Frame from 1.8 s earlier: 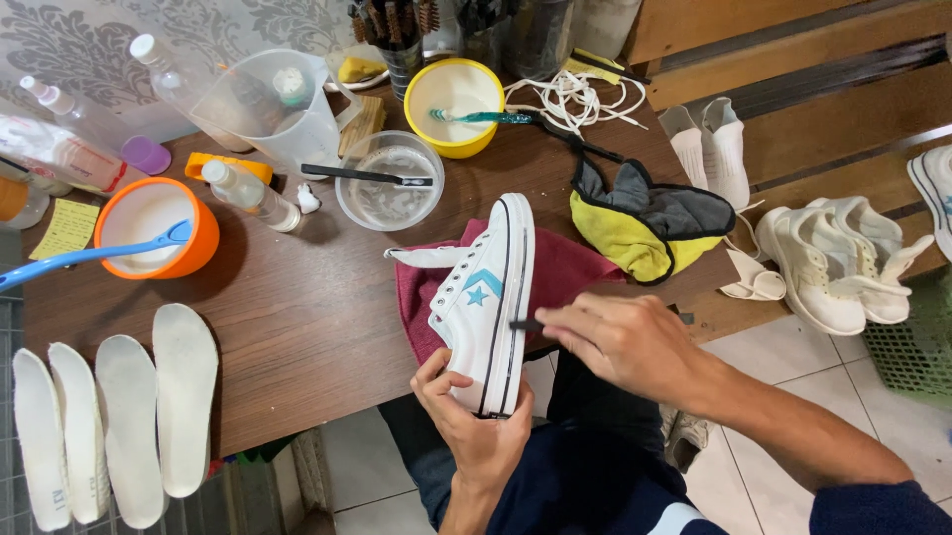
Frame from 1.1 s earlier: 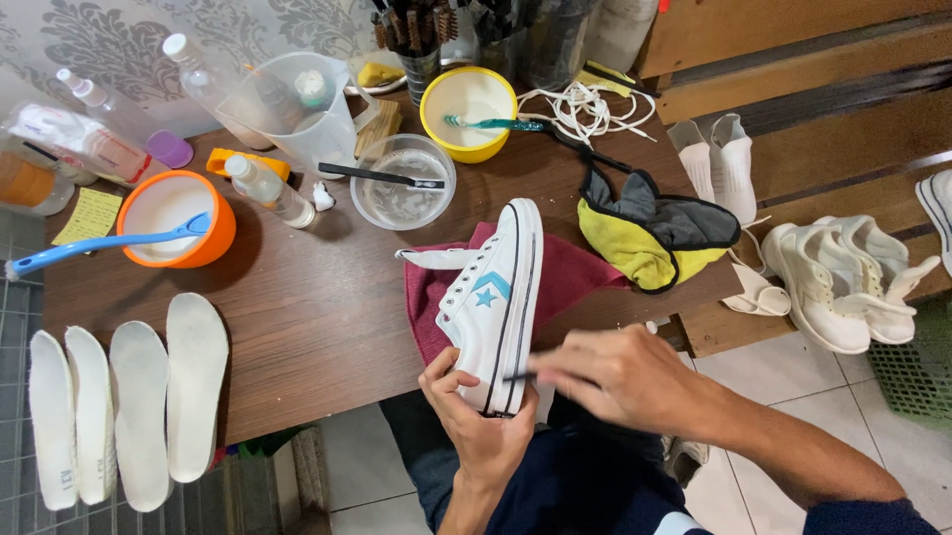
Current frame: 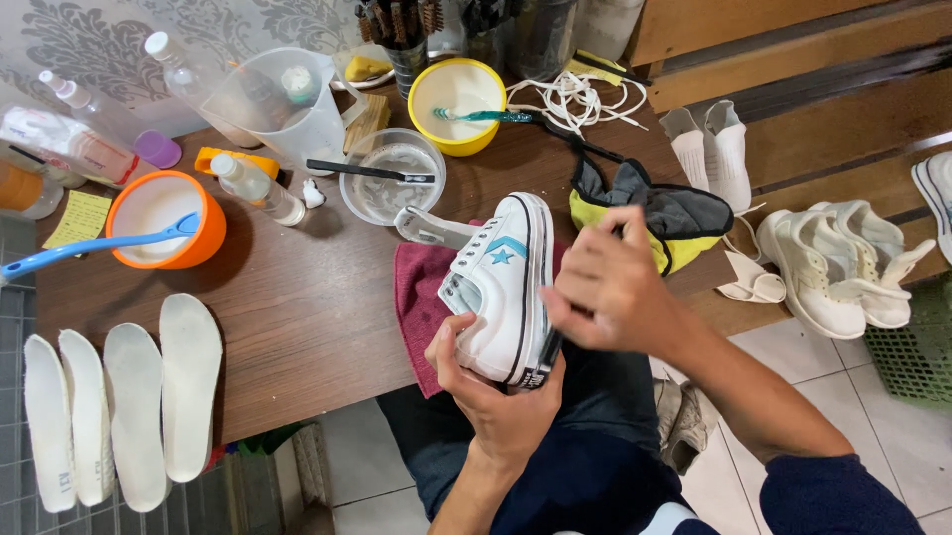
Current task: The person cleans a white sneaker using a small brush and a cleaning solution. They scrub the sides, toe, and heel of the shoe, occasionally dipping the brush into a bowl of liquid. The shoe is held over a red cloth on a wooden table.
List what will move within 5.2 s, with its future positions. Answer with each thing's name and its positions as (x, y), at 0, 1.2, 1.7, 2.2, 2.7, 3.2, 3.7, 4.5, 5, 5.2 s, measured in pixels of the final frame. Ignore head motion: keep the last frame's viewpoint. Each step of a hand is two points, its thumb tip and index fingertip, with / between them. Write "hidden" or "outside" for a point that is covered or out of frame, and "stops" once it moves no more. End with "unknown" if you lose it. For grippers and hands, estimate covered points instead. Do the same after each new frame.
white sneaker with blue star logo: (504, 288) (498, 289) (468, 316) (478, 322) (494, 301) (508, 292) (514, 289) (508, 291) (504, 292) (502, 296)
black toothbrush: (579, 302) (565, 257) (464, 158) (424, 147) (481, 136) (589, 311) (606, 307) (596, 299) (589, 305) (584, 314)
left hand: (550, 339)/(451, 331) (546, 347)/(442, 344) (504, 393)/(422, 383) (507, 395)/(420, 365) (530, 371)/(442, 347) (547, 363)/(465, 343) (553, 366)/(473, 339) (552, 361)/(469, 342) (553, 367)/(466, 347) (541, 367)/(466, 357)
right hand: (539, 284)/(575, 303) (538, 237)/(564, 266) (427, 170)/(429, 167) (389, 160)/(395, 153) (463, 121)/(459, 128) (563, 296)/(590, 308) (576, 285)/(599, 305) (581, 285)/(597, 306) (572, 292)/(591, 319) (554, 317)/(578, 336)

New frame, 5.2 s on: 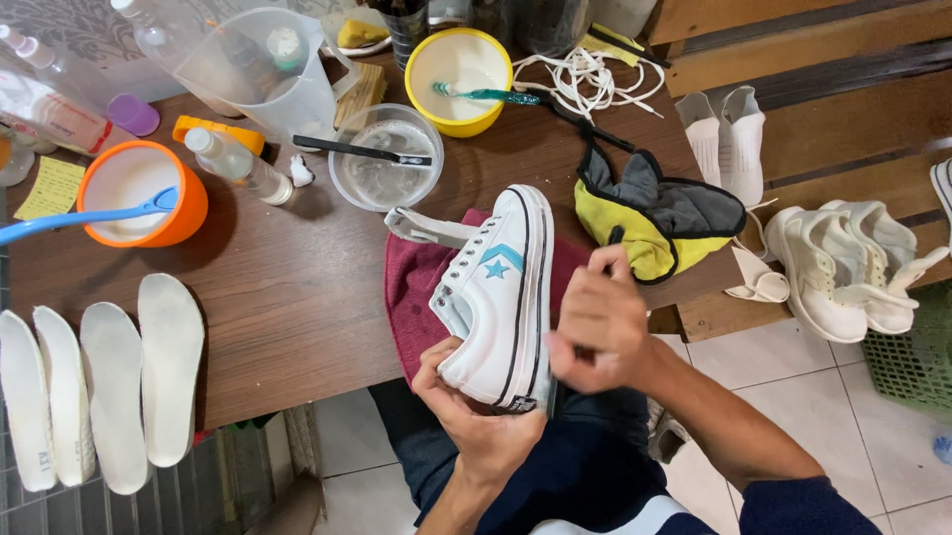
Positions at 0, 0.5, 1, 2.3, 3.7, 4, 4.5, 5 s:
white sneaker with blue star logo: (498, 297) (496, 298) (495, 299) (495, 296) (513, 293) (518, 291) (515, 292) (508, 291)
black toothbrush: (585, 324) (587, 301) (579, 312) (579, 261) (605, 324) (612, 320) (604, 325) (591, 321)
left hand: (535, 374)/(457, 362) (538, 375)/(454, 360) (536, 384)/(451, 361) (533, 381)/(450, 363) (566, 359)/(479, 350) (567, 366)/(483, 343) (567, 367)/(481, 347) (568, 367)/(477, 350)
right hand: (553, 326)/(577, 346) (563, 280)/(586, 307) (557, 301)/(575, 329) (558, 242)/(572, 276) (569, 329)/(593, 352) (591, 301)/(612, 327) (581, 310)/(596, 331) (557, 322)/(581, 343)

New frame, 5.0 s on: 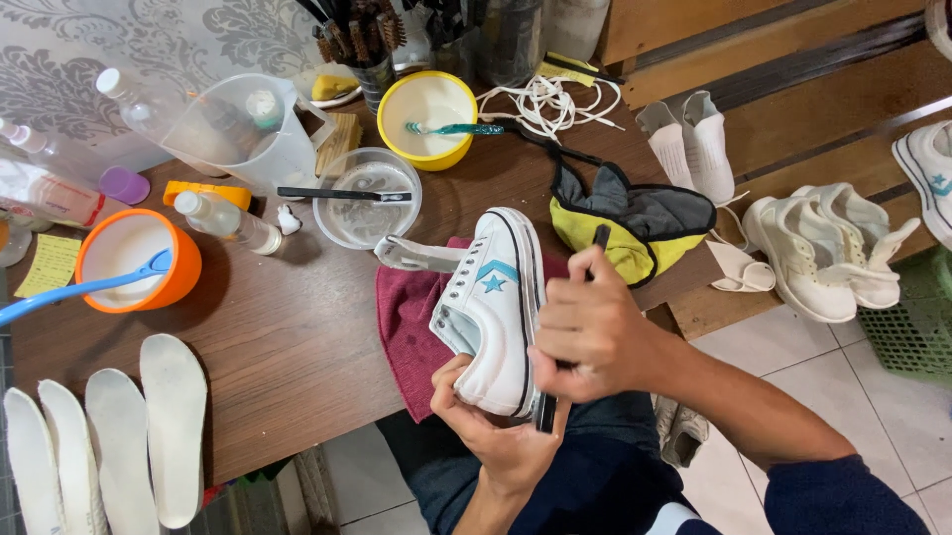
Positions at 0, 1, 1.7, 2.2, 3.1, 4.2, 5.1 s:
white sneaker with blue star logo: (494, 311) (487, 318) (486, 320) (478, 317) (479, 322) (470, 319) (482, 318)
black toothbrush: (573, 330) (554, 299) (549, 272) (556, 298) (548, 257) (557, 338) (595, 338)
left hand: (560, 377)/(470, 371) (542, 386)/(453, 381) (534, 394)/(453, 390) (528, 391)/(442, 384) (523, 396)/(442, 389) (528, 385)/(436, 383) (543, 385)/(453, 379)
right hand: (540, 334)/(566, 352) (522, 304)/(542, 328) (527, 255)/(557, 283) (522, 291)/(554, 322) (530, 234)/(548, 269) (520, 328)/(550, 362) (558, 322)/(590, 359)

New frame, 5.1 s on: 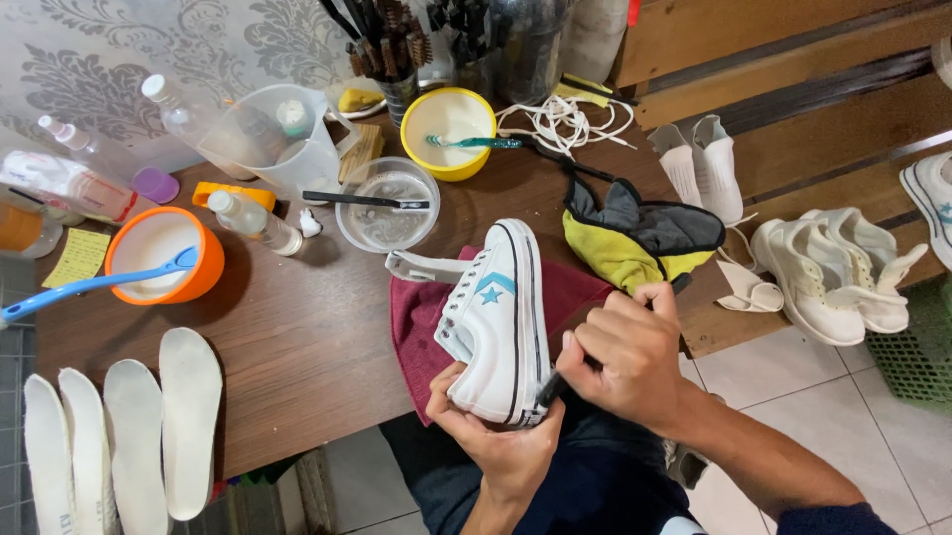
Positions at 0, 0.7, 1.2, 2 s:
black toothbrush: (607, 342) (598, 348) (579, 347) (579, 335)
left hand: (554, 389)/(466, 379) (567, 377)/(470, 362) (552, 376)/(473, 365) (565, 370)/(453, 342)
right hand: (571, 325)/(601, 362) (575, 325)/(603, 352) (542, 348)/(570, 366) (546, 316)/(586, 344)

